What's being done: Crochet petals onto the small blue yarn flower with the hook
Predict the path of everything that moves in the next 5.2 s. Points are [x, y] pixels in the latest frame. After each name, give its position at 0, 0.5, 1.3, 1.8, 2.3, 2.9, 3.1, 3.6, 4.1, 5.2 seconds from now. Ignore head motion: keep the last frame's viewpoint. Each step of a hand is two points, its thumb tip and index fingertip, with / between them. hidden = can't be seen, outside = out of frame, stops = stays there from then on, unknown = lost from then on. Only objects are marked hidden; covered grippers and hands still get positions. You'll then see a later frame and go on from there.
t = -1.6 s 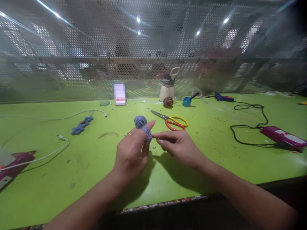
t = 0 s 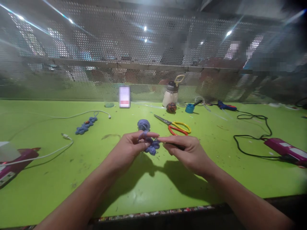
left hand: [155, 144]/[158, 136] [155, 142]/[160, 132] [154, 145]/[165, 144] [160, 146]/[154, 133] [159, 150]/[155, 137] [160, 149]/[156, 144] [158, 149]/[153, 146] [160, 148]/[150, 120] [161, 149]/[156, 125] [157, 141]/[147, 117]
right hand: [165, 146]/[156, 141] [165, 146]/[156, 140] [160, 146]/[155, 141] [163, 146]/[160, 139] [171, 144]/[165, 143] [173, 144]/[166, 144] [173, 145]/[167, 145] [171, 147]/[165, 145] stops

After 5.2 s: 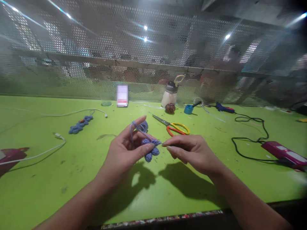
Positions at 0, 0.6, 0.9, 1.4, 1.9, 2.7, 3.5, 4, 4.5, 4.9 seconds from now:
small blue crochet flower: [151, 150] [151, 151] [155, 152] [157, 152] [156, 147] [157, 152] [158, 155] [159, 154] [158, 157] [159, 154]
left hand: [155, 144]/[145, 118] [157, 146]/[146, 119] [160, 148]/[152, 126] [160, 149]/[145, 119] [158, 146]/[148, 124] [161, 150]/[152, 125] [160, 151]/[151, 129] [160, 151]/[152, 129] [158, 151]/[151, 134] [159, 152]/[150, 130]
right hand: [168, 149]/[163, 149] [167, 151]/[162, 150] [165, 148]/[161, 148] [164, 149]/[156, 139] [166, 146]/[159, 139] [159, 149]/[157, 148] [161, 151]/[161, 149] [162, 152]/[160, 148] [159, 154]/[161, 152] [162, 150]/[155, 141]

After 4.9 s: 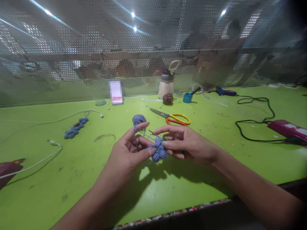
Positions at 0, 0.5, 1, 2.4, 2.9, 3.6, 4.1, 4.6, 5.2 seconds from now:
small blue crochet flower: [159, 149] [159, 149] [159, 151] [157, 149] [156, 150] [155, 150] [155, 153] [153, 142] [147, 148]
green-handled crochet hook: [161, 137] [161, 136] [160, 138] [161, 138] [160, 140] [160, 141] [159, 146] [160, 135] [161, 140]
left hand: [158, 147]/[147, 125] [159, 147]/[148, 126] [160, 147]/[146, 121] [158, 146]/[146, 121] [158, 147]/[144, 120] [159, 148]/[143, 120] [157, 151]/[151, 124] [153, 143]/[153, 123] [150, 143]/[152, 129]
right hand: [161, 145]/[153, 136] [162, 142]/[152, 133] [162, 145]/[153, 136] [162, 143]/[152, 136] [162, 145]/[151, 137] [161, 146]/[151, 138] [161, 149]/[150, 143] [159, 139]/[152, 127] [162, 147]/[152, 139]

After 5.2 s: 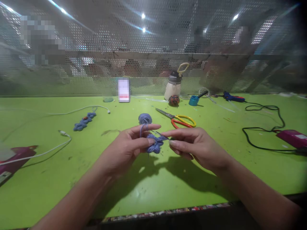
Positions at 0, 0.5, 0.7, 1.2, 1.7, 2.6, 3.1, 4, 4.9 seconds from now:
small blue crochet flower: [155, 144] [157, 153] [158, 154] [158, 154] [155, 131] [149, 144] [154, 146] [153, 147] [155, 146]
green-handled crochet hook: [168, 139] [175, 148] [176, 149] [172, 150] [165, 138] [168, 147] [166, 142] [165, 144] [168, 144]
left hand: [158, 140]/[160, 127] [163, 147]/[166, 138] [164, 148]/[166, 140] [165, 150]/[165, 144] [159, 140]/[165, 131] [151, 144]/[150, 141] [156, 143]/[158, 120] [163, 143]/[155, 116] [159, 139]/[158, 126]
right hand: [170, 145]/[160, 136] [180, 150]/[165, 150] [181, 152]/[165, 151] [183, 152]/[161, 151] [162, 142]/[155, 134] [172, 152]/[155, 146] [167, 149]/[156, 139] [164, 148]/[154, 139] [171, 147]/[157, 141]

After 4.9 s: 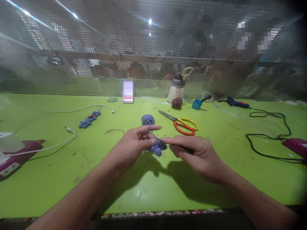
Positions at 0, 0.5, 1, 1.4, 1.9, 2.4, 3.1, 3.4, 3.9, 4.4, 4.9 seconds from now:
green-handled crochet hook: [170, 144] [170, 138] [167, 140] [169, 136] [173, 138] [175, 138] [176, 139] [176, 139] [175, 142] [171, 139] [170, 139]
left hand: [161, 140]/[161, 127] [163, 138]/[161, 121] [157, 140]/[169, 130] [164, 136]/[161, 122] [161, 138]/[158, 121] [161, 138]/[158, 124] [162, 138]/[160, 124] [163, 139]/[160, 123] [163, 138]/[159, 129] [166, 141]/[148, 111] [166, 142]/[152, 113]
right hand: [173, 148]/[160, 141] [170, 144]/[161, 135] [166, 144]/[159, 137] [170, 142]/[165, 131] [177, 143]/[168, 133] [180, 141]/[171, 138] [179, 144]/[170, 139] [180, 144]/[170, 139] [176, 146]/[168, 141] [170, 143]/[162, 130] [169, 143]/[159, 135]

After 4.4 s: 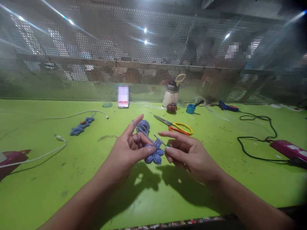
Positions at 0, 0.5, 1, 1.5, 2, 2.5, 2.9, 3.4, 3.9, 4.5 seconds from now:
small blue crochet flower: [155, 153] [155, 153] [163, 152] [190, 148] [177, 144] [172, 152] [163, 148] [157, 152] [157, 156] [159, 142]
green-handled crochet hook: [166, 145] [164, 145] [168, 139] [199, 134] [184, 130] [177, 137] [169, 136] [162, 141] [167, 152] [171, 151]
blue yarn ball: [143, 127] [143, 127] [143, 127] [143, 127] [137, 130] [140, 131] stops
left hand: [159, 148]/[143, 117] [160, 149]/[146, 119] [146, 134]/[140, 118] [110, 107]/[117, 114] [102, 112]/[100, 79] [115, 120]/[124, 128] [134, 129]/[133, 154] [163, 152]/[147, 115] [162, 158]/[144, 117] [154, 148]/[162, 122]
right hand: [164, 150]/[156, 137] [163, 149]/[154, 141] [167, 143]/[162, 141] [199, 138]/[192, 138] [186, 134]/[181, 133] [178, 142]/[173, 141] [169, 141]/[166, 141] [162, 145]/[158, 143] [166, 154]/[156, 144] [162, 145]/[156, 135]

